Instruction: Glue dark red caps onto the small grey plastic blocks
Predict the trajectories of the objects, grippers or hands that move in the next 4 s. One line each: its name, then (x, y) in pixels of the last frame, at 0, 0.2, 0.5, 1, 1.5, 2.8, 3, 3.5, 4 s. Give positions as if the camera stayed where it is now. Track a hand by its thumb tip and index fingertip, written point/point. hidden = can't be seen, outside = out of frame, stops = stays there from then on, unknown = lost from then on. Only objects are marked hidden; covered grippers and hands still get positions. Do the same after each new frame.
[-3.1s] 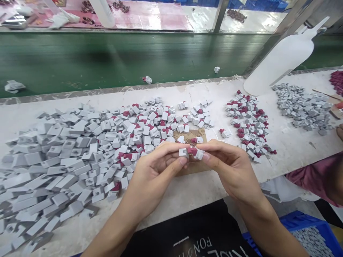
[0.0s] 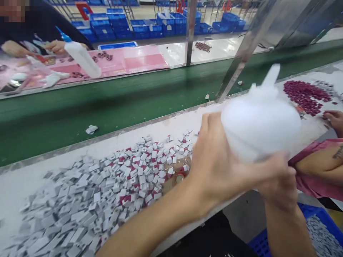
large white glue bottle: (260, 128) (233, 188) (217, 211) (219, 213) (216, 210) (217, 218) (217, 217) (216, 208) (255, 152)
left hand: (280, 152)/(238, 111) (258, 221)/(221, 169) (233, 234)/(209, 192) (228, 229)/(214, 199) (218, 214)/(212, 194) (205, 208)/(211, 196) (207, 212)/(211, 195) (219, 219)/(210, 194) (230, 203)/(206, 155)

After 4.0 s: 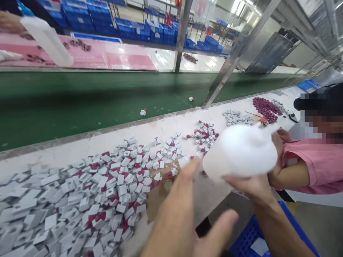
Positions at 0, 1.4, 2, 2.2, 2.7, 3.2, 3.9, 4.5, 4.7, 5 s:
large white glue bottle: (240, 153) (219, 112) stops
grey piece with dark red cap: (143, 112) (172, 184) (178, 189) (178, 185) (179, 188) (182, 185) (178, 187) (178, 171) (174, 175) (156, 171)
small grey block: hidden hidden hidden hidden (135, 199) (153, 195) (158, 190) (169, 172) (167, 174) (149, 173)
left hand: (226, 204)/(199, 157) (186, 180)/(174, 187) (69, 193)/(63, 191) (74, 189)/(69, 188) (139, 203)/(135, 194) (154, 201)/(153, 196) (161, 194)/(157, 189) (174, 178)/(172, 172) (172, 178)/(171, 173) (152, 172)/(152, 169)
right hand: (218, 163)/(224, 132) (179, 194)/(173, 188) (181, 192)/(178, 186) (182, 189)/(177, 185) (182, 190)/(179, 186) (182, 188)/(183, 183) (180, 190)/(177, 186) (178, 175)/(175, 169) (174, 178)/(170, 172) (151, 172)/(144, 165)

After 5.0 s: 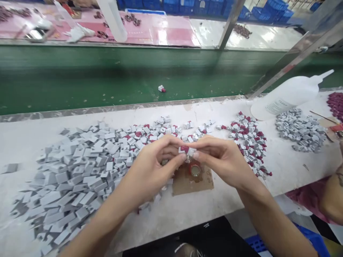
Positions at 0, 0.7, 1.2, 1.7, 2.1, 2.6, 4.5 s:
grey piece with dark red cap: (189, 151) (146, 94) (128, 96) stops
small grey block: (182, 151) (144, 96) (125, 97) stops
grey piece with dark red cap: (162, 89) (164, 89) (186, 113) (190, 202) (203, 187) (213, 175) (210, 175)
small grey block: hidden hidden hidden hidden hidden (110, 152) (140, 173)
left hand: (189, 151)/(189, 148) (147, 96)/(139, 94) (183, 117)/(187, 115) (164, 193)/(170, 184) (138, 155)/(140, 156) (114, 152)/(119, 146) (143, 180)/(142, 176)
right hand: (189, 150)/(183, 142) (163, 91)/(160, 88) (179, 122)/(186, 115) (198, 202)/(192, 192) (206, 191)/(204, 183) (215, 181)/(214, 173) (210, 179)/(209, 173)

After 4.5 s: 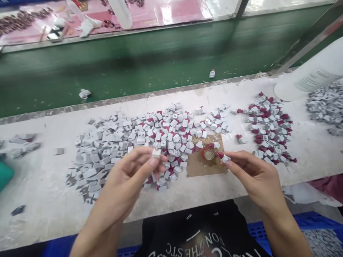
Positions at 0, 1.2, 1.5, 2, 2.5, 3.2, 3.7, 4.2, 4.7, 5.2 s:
grey piece with dark red cap: (223, 157) (217, 157) (227, 155) (222, 159) (189, 134) (158, 75) (137, 82) stops
small grey block: (156, 153) (195, 166) (207, 158) (213, 157) (182, 135) (156, 76) (134, 83) stops
grey piece with dark red cap: (212, 74) (212, 74) (212, 74) (212, 74) (212, 74) (188, 84) (235, 159) (232, 159) (224, 157) (218, 156)
small grey block: hidden hidden hidden hidden hidden hidden hidden hidden (172, 138) (190, 165)
left hand: (160, 159)/(158, 156) (197, 170)/(197, 164) (220, 163)/(212, 156) (226, 163)/(223, 157) (195, 142)/(192, 139) (168, 78)/(164, 79) (116, 116)/(123, 113) (127, 114)/(123, 116) (171, 140)/(170, 136) (187, 165)/(187, 166)
right hand: (224, 161)/(223, 155) (220, 161)/(216, 156) (228, 158)/(229, 151) (220, 160)/(218, 155) (192, 139)/(183, 131) (186, 88)/(187, 90) (236, 164)/(237, 158) (232, 163)/(231, 158) (227, 159)/(224, 155) (220, 160)/(215, 156)

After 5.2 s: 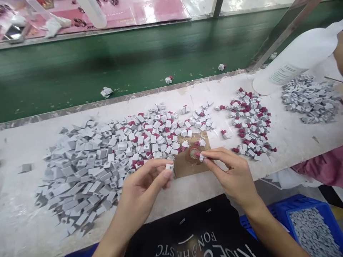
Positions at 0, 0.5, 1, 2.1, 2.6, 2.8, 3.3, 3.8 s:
grey piece with dark red cap: (200, 156) (205, 149) (202, 150) (163, 144) (100, 71) (124, 81) (95, 73) (95, 73)
small grey block: (169, 168) (184, 148) (192, 149) (153, 145) (93, 70) (120, 81) (90, 73) (90, 73)
grey piece with dark red cap: (169, 80) (169, 80) (169, 80) (169, 80) (132, 75) hidden hidden hidden
grey piece with dark red cap: (221, 67) (221, 67) (221, 67) (221, 67) (221, 67) (159, 65) hidden hidden
grey piece with dark red cap: hidden hidden hidden (231, 56) (231, 56) (231, 56) (211, 39) hidden
left hand: (170, 168)/(172, 169) (189, 147)/(187, 148) (199, 149)/(198, 150) (174, 146)/(174, 139) (111, 81)/(106, 79) (132, 86)/(127, 86) unknown
right hand: (205, 159)/(199, 156) (207, 151)/(207, 145) (203, 152)/(202, 147) (172, 140)/(168, 137) (129, 82)/(130, 75) (168, 76)/(166, 68) (211, 57)/(210, 56) unknown

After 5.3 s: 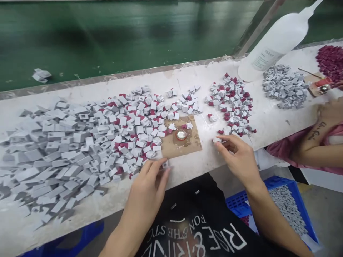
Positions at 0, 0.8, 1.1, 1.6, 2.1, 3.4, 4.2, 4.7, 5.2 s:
grey piece with dark red cap: (217, 141) (207, 148) (200, 141) (183, 137) (189, 136) (104, 54) (50, 48) stops
small grey block: (165, 165) (175, 165) (176, 168) (174, 166) (178, 136) (103, 59) (47, 50) stops
grey piece with dark red cap: hidden hidden hidden hidden hidden (204, 115) (198, 129) (188, 134) (186, 136)
small grey block: hidden hidden hidden hidden hidden hidden hidden (130, 141) (151, 147)
left hand: (167, 169)/(169, 162) (176, 164)/(172, 162) (171, 168)/(178, 165) (175, 168)/(179, 166) (187, 139)/(186, 135) (115, 63)/(110, 64) (70, 122)/(67, 123) (144, 141)/(139, 140) (156, 146)/(158, 144)
right hand: (215, 142)/(214, 139) (207, 148)/(207, 144) (200, 142)/(200, 138) (191, 139)/(184, 135) (195, 138)/(193, 131) (204, 117)/(205, 116) (198, 128)/(200, 127) (190, 135)/(187, 132) (190, 137)/(185, 134)

